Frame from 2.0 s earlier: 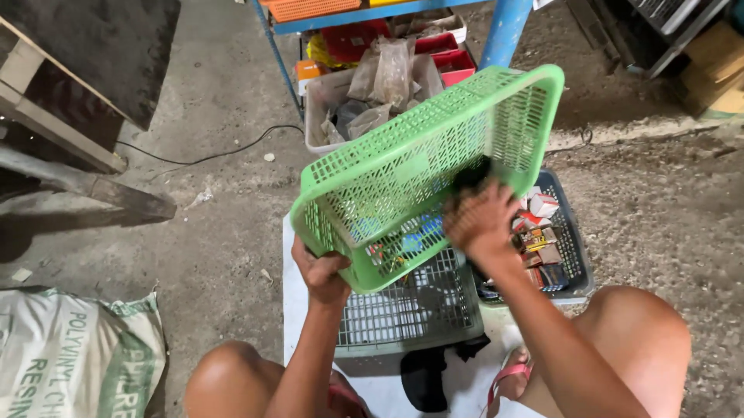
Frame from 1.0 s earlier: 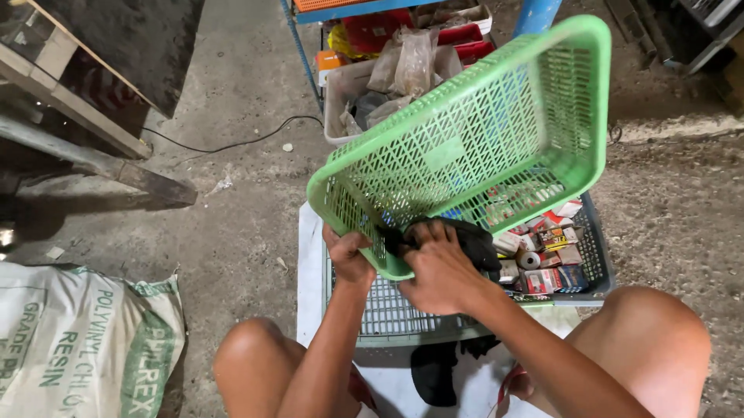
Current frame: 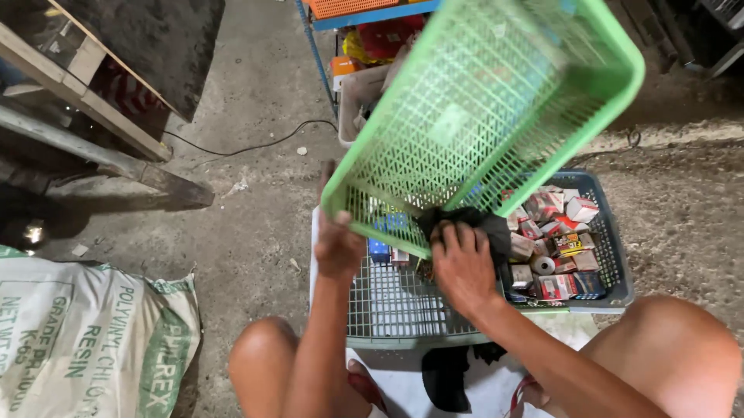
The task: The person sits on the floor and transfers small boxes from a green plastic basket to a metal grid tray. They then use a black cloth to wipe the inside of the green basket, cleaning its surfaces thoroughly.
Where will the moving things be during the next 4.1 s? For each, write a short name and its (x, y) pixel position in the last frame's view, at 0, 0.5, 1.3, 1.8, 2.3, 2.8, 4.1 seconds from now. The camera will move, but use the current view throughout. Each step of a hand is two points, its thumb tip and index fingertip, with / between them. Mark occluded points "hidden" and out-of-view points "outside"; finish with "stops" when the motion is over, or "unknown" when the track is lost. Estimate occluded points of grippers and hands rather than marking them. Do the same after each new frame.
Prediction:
green plastic basket: (467, 122) (415, 125) (419, 124) (412, 118) (399, 114) (386, 116) (455, 130)
black cloth: (467, 230) (460, 212) (426, 223) (422, 217) (421, 221) (431, 217) (478, 212)
left hand: (343, 210)/(329, 159) (365, 217)/(344, 174) (380, 231)/(365, 191) (379, 227)/(361, 188) (389, 230)/(380, 193) (391, 236)/(367, 190) (408, 265)/(391, 201)
right hand: (440, 253)/(436, 232) (460, 237)/(449, 215) (425, 253)/(410, 240) (433, 258)/(413, 235) (441, 249)/(410, 223) (461, 230)/(436, 211) (473, 208)/(483, 209)

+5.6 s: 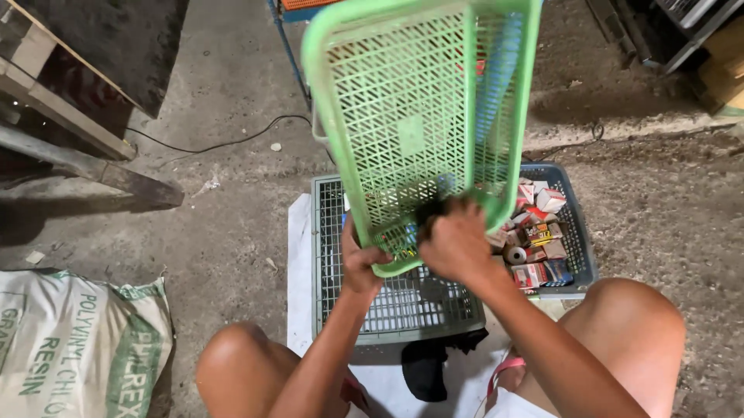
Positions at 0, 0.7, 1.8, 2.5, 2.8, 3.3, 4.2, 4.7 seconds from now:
green plastic basket: (418, 131) (418, 131) (445, 129) (390, 116) (398, 115) (432, 125) (442, 122) (425, 120)
black cloth: (435, 221) (407, 236) (396, 232) (388, 243) (440, 229) (450, 196) (453, 198) (458, 191)
left hand: (390, 262)/(377, 203) (387, 260)/(378, 206) (391, 252)/(378, 201) (374, 247)/(355, 193) (374, 243)/(352, 199) (389, 255)/(365, 195) (379, 263)/(366, 191) (372, 264)/(358, 198)
right hand: (423, 242)/(437, 231) (396, 270)/(398, 258) (396, 270)/(393, 249) (397, 261)/(403, 249) (447, 220)/(466, 209) (440, 218)/(454, 217) (418, 213)/(436, 213) (438, 211)/(458, 212)

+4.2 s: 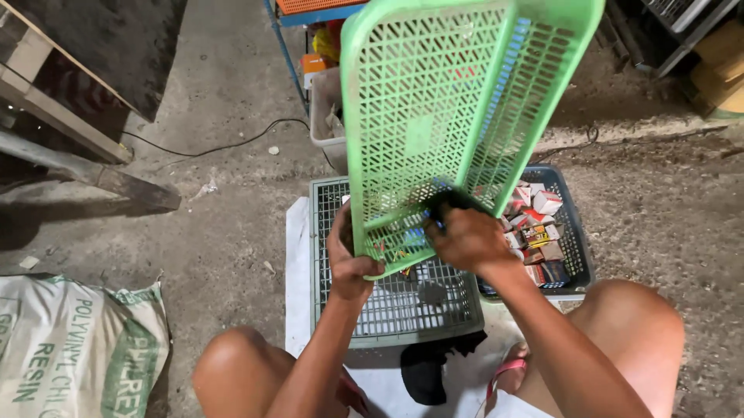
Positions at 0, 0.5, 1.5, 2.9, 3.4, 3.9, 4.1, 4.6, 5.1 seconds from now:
green plastic basket: (437, 131) (421, 130) (415, 128) (359, 117) (325, 123) (315, 122) (316, 129) (309, 126) (320, 130)
black cloth: (451, 206) (456, 199) (453, 214) (394, 260) (412, 237) (368, 274) (374, 263) (373, 270) (411, 239)
left hand: (378, 273)/(363, 201) (371, 274)/(356, 208) (361, 269)/(344, 206) (354, 241)/(343, 197) (339, 247)/(319, 197) (337, 241)/(323, 212) (339, 234)/(339, 219) (352, 249)/(345, 224) (353, 241)/(346, 209)
right hand: (416, 222)/(434, 221) (436, 219)/(456, 219) (420, 242)/(443, 216) (375, 317)/(377, 268) (435, 239)/(422, 215) (393, 283)/(366, 262) (395, 290)/(368, 274) (410, 276)/(386, 259) (408, 248)/(407, 227)

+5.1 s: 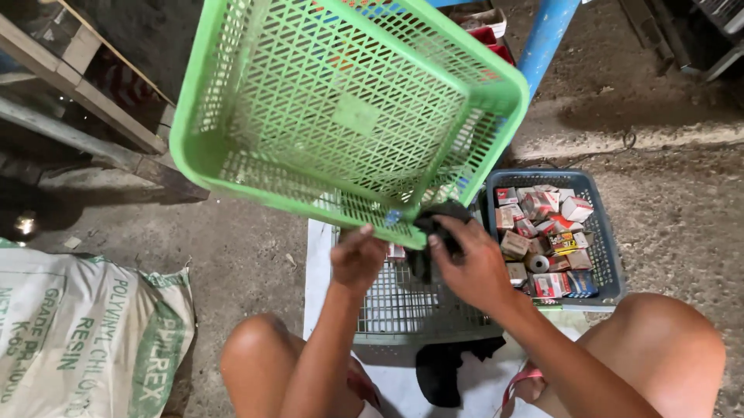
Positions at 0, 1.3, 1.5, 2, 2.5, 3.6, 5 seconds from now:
green plastic basket: (349, 116) (392, 147) (396, 142) (404, 148) (395, 145) (347, 135) (389, 132)
black cloth: (435, 232) (432, 247) (437, 233) (433, 242) (448, 234) (461, 234) (440, 240)
left hand: (375, 230)/(369, 198) (401, 263)/(396, 259) (405, 258)/(401, 248) (408, 257)/(412, 253) (398, 262)/(395, 249) (373, 244)/(372, 242) (389, 245)/(377, 250)
right hand: (431, 241)/(431, 219) (449, 258)/(440, 213) (444, 261)/(445, 206) (450, 268)/(433, 233) (441, 276)/(439, 222) (477, 226)/(474, 205) (451, 257)/(437, 231)

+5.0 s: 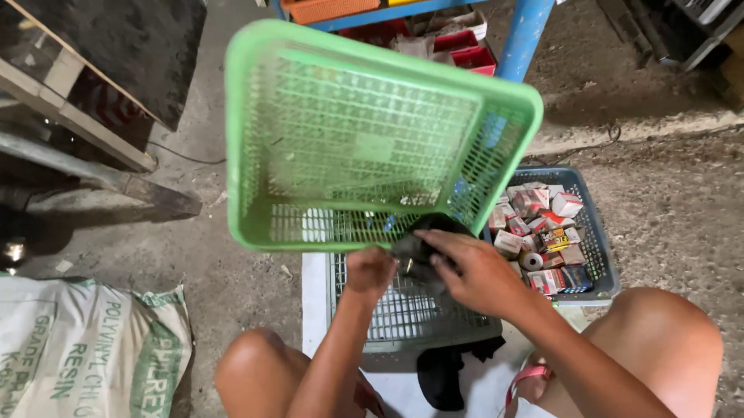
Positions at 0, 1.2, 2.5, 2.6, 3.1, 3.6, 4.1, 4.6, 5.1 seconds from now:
green plastic basket: (372, 144) (401, 162) (418, 150) (421, 149) (429, 158) (438, 164) (440, 164) (463, 176) (485, 181)
black cloth: (425, 247) (482, 213) (430, 234) (449, 223) (435, 244) (436, 249) (487, 205) (444, 237) (444, 249)
left hand: (379, 255)/(368, 261) (284, 210)/(317, 201) (376, 264)/(372, 225) (375, 266)/(372, 238) (379, 258)/(376, 228) (377, 262)/(380, 240) (372, 265)/(367, 226) (388, 271)/(374, 215) (403, 284)/(386, 223)
right hand: (437, 264)/(422, 239) (483, 237)/(464, 215) (442, 255)/(434, 217) (460, 240)/(446, 214) (399, 266)/(397, 260) (404, 285)/(397, 275) (459, 205)/(474, 203) (406, 254)/(412, 233) (401, 285)/(398, 271)

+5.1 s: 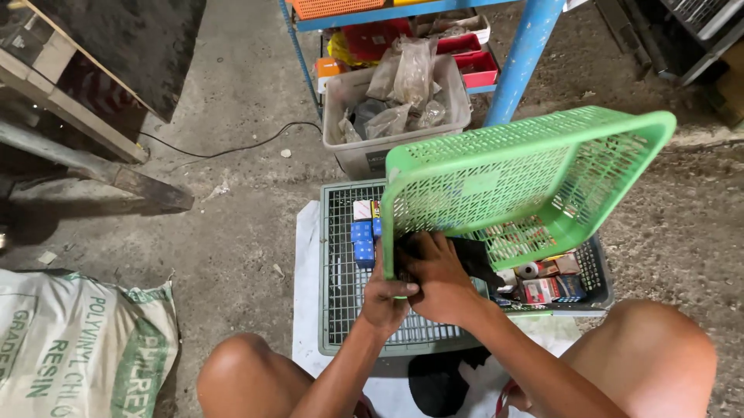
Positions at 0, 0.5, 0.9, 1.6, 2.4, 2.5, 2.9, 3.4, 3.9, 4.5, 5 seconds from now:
green plastic basket: (502, 188) (484, 176) (502, 177) (445, 157) (443, 167) (433, 165) (458, 152) (442, 145) (431, 137) (418, 128) (428, 134)
black cloth: (453, 255) (469, 246) (455, 249) (446, 242) (494, 221) (471, 228) (451, 253) (461, 245) (458, 256) (471, 247) (445, 253)
left hand: (411, 292)/(396, 226) (395, 285)/(389, 229) (403, 287)/(403, 255) (371, 261)/(371, 223) (363, 270)/(356, 227) (362, 269)/(356, 231) (382, 267)/(391, 241) (384, 245)/(388, 237) (384, 266)/(384, 262) (402, 271)/(405, 259) (404, 285)/(404, 253)
right hand: (408, 291)/(405, 276) (441, 265)/(446, 241) (409, 291)/(409, 267) (409, 268)/(408, 252) (455, 247)/(466, 214) (424, 269)/(424, 235) (423, 299)/(397, 265) (448, 287)/(415, 268) (421, 306)/(411, 253) (433, 294)/(428, 240) (425, 300)/(414, 242)

